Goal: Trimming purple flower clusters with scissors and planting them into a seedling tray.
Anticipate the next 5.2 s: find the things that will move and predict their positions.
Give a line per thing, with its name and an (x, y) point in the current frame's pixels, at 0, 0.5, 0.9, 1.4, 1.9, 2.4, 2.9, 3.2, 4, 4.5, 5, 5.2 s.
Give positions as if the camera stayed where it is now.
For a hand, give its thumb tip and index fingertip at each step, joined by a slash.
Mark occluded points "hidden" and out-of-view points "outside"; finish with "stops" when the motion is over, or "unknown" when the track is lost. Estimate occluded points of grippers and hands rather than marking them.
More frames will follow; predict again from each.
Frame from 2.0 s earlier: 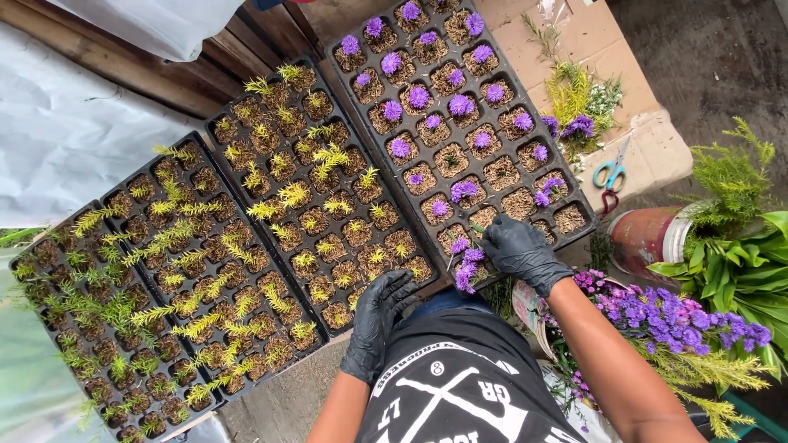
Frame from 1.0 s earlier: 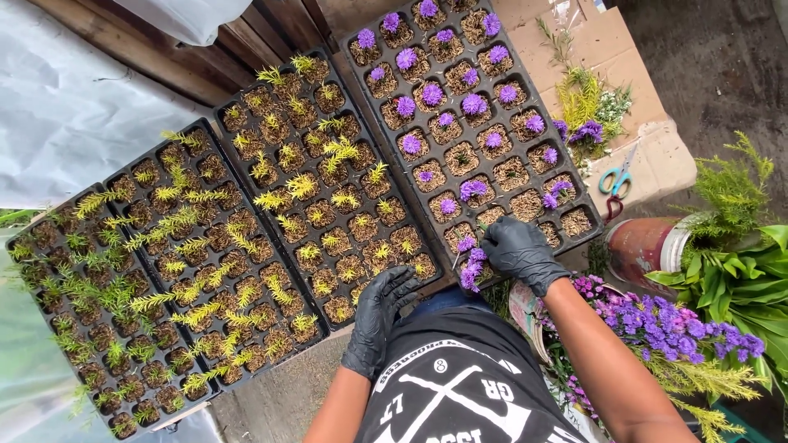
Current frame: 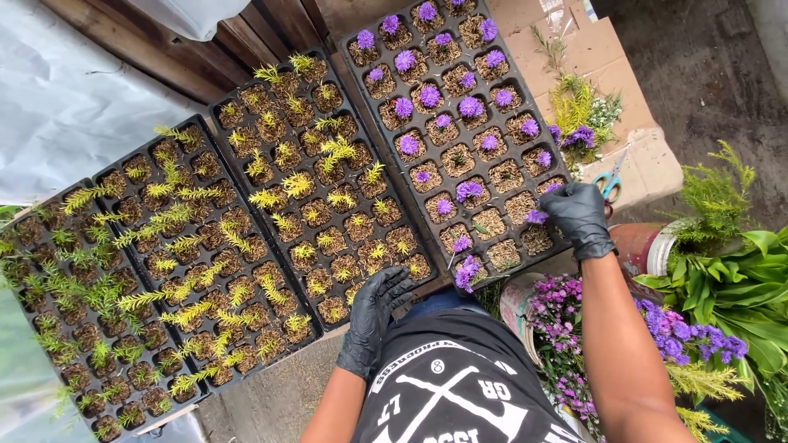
purple flower cutting: (462, 244) (462, 244) (462, 244) (462, 247) (472, 240) (482, 232) (493, 225) stops
purple flower cutting: (537, 217) (526, 203) stops
left hand: (381, 275)/(397, 265) (377, 275)/(393, 265) (375, 275)/(391, 265) (373, 276)/(389, 266) (375, 275)/(391, 265) (372, 279)/(388, 267) (362, 284)/(379, 271) (343, 287)/(362, 277) (317, 288)/(335, 280) (301, 294)/(319, 286) stops
right hand: (546, 197)/(550, 202) (536, 197)/(538, 196) (481, 234)/(478, 224) (464, 248)/(458, 242) (476, 243)/(472, 233) (464, 238)/(476, 233) (480, 247)/(490, 247) (472, 244)/(471, 237) (468, 244)/(466, 234) (471, 243)/(469, 241) (471, 239)/(469, 236) (465, 241)/(465, 240)

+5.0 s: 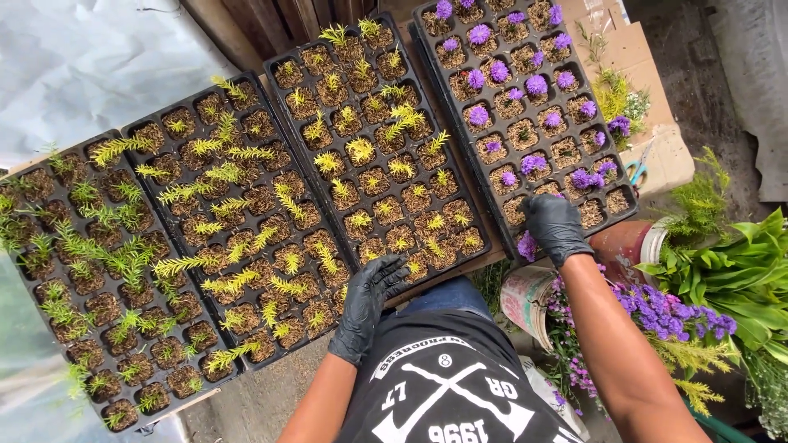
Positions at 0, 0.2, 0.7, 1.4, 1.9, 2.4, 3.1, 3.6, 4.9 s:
left hand: (370, 260)/(387, 254) (376, 256)/(390, 250) (410, 241)/(425, 232) (418, 232)/(433, 225) (420, 228)/(435, 221) stops
right hand: (529, 213)/(526, 210) (522, 215)/(520, 215) (517, 219)/(517, 220) (519, 217)/(519, 215) (513, 219)/(513, 217) (512, 220)/(513, 219) (516, 219)/(514, 218) (514, 220)/(512, 217) (547, 199)/(550, 197)

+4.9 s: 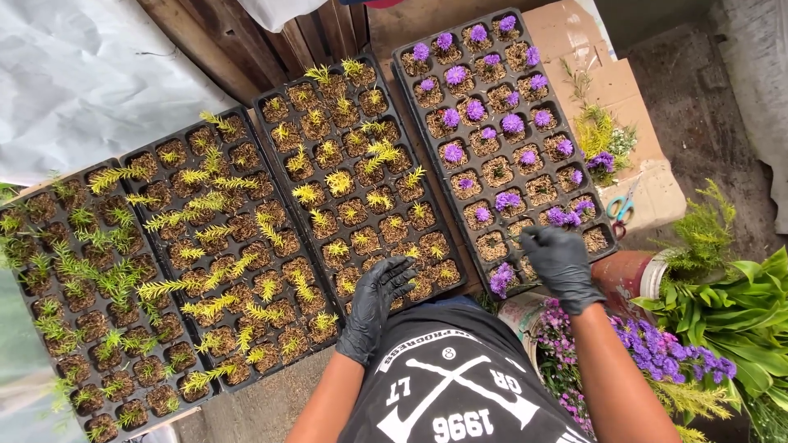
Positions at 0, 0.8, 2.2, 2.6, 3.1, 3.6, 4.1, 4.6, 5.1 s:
purple flower cutting: (528, 236) (528, 236) (491, 252) (492, 252) (489, 247) stops
thin wooden stick: hidden (440, 286) (426, 283) stops
left hand: (384, 264)/(402, 255) (437, 290)/(441, 277) (422, 286)/(427, 277) stops
right hand: (517, 238)/(520, 235) (448, 279)/(447, 266) (494, 251)/(491, 246) (500, 257)/(500, 245) (494, 250)/(498, 242) (494, 249)/(499, 241) (488, 255)/(496, 241) (483, 260)/(493, 243) (486, 258)/(494, 253)

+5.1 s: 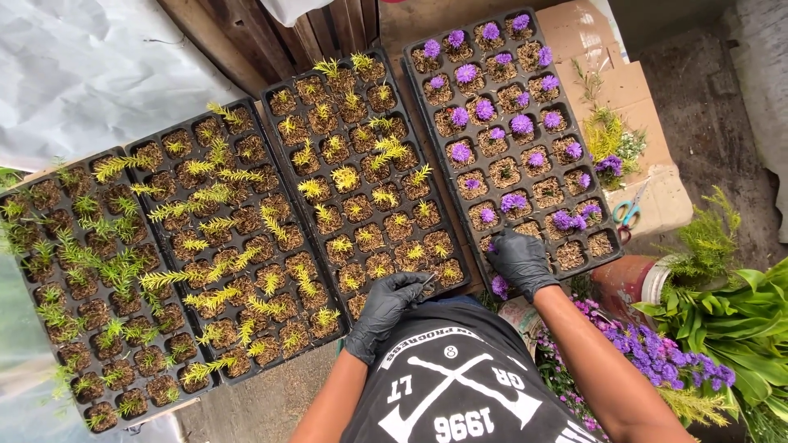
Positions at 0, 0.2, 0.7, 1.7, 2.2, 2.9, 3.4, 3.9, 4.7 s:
thin wooden stick: (427, 279) (429, 279) (432, 282) (430, 282) (449, 283) (477, 290) hidden hidden hidden
left hand: (423, 282)/(427, 272) (425, 282)/(428, 274) (429, 285)/(434, 276) (428, 286)/(431, 277) (446, 284)/(449, 276) (475, 291)/(475, 281) (466, 297)/(466, 287) (465, 294)/(466, 283) (461, 290)/(461, 279)
right hand: (490, 257)/(499, 253) (490, 256)/(495, 249) (518, 259)/(516, 243) (488, 250)/(498, 228) (546, 252)/(541, 239) (555, 260)/(555, 258) (540, 238)/(541, 236) (535, 229)/(536, 232) (526, 243)/(532, 247)

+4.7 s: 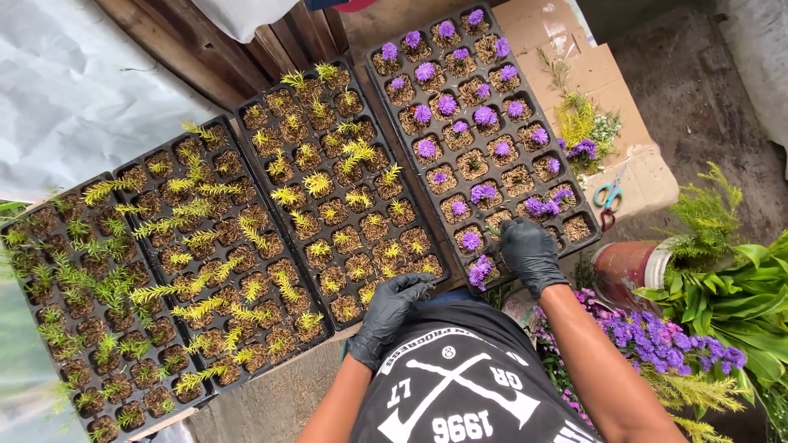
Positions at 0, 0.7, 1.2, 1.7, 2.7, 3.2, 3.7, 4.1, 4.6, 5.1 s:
purple flower cutting: (561, 194) (561, 194) (561, 194) (561, 194) (533, 215) (524, 224) (457, 269) (452, 267) (446, 269) (446, 269)
left hand: (427, 283)/(428, 273) (443, 276)/(446, 261) (439, 275)/(445, 270) (433, 277)/(440, 274) (430, 277)/(436, 273) (428, 277)/(434, 272) (433, 274)/(436, 269) (434, 278)/(435, 271) (428, 274)/(430, 272) (428, 273)/(430, 271)
right hand: (501, 233)/(508, 237) (466, 278)/(465, 269) (550, 223)/(550, 219) (572, 207)/(574, 203) (518, 226)/(523, 224) (507, 237)/(513, 232) (442, 275)/(443, 266) (434, 274)/(437, 267) (425, 277)/(429, 257) (428, 273)/(432, 267)

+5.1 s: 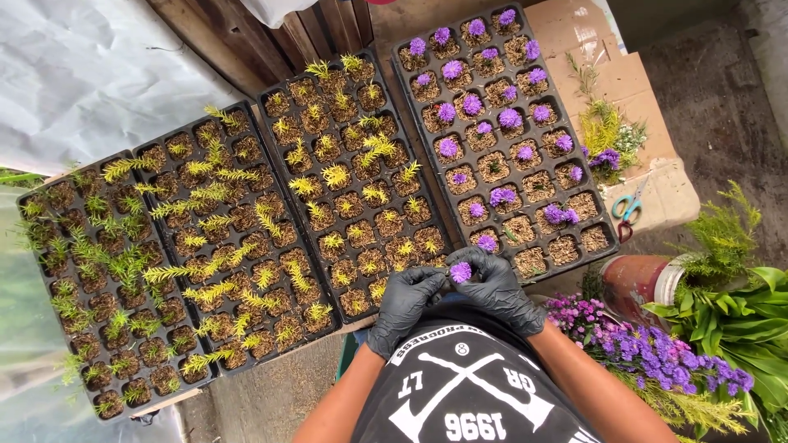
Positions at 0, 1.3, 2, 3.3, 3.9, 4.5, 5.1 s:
purple flower cutting: (461, 272) (513, 230) stops
thin wooden stick: hidden (448, 273) (447, 272) (443, 274) (448, 276) (471, 274) (471, 275)
left hand: (441, 274)/(444, 272) (437, 272)/(440, 270) (435, 272)/(438, 270) (431, 275)/(434, 272) (435, 277)/(438, 274) (462, 274)/(464, 270) (460, 277)/(463, 274)
right hand: (443, 275)/(447, 268) (517, 239)/(520, 231) (515, 243)/(520, 234) (523, 231)/(527, 228) (503, 239)/(521, 232) (539, 239)/(540, 227) (561, 222)/(563, 208)

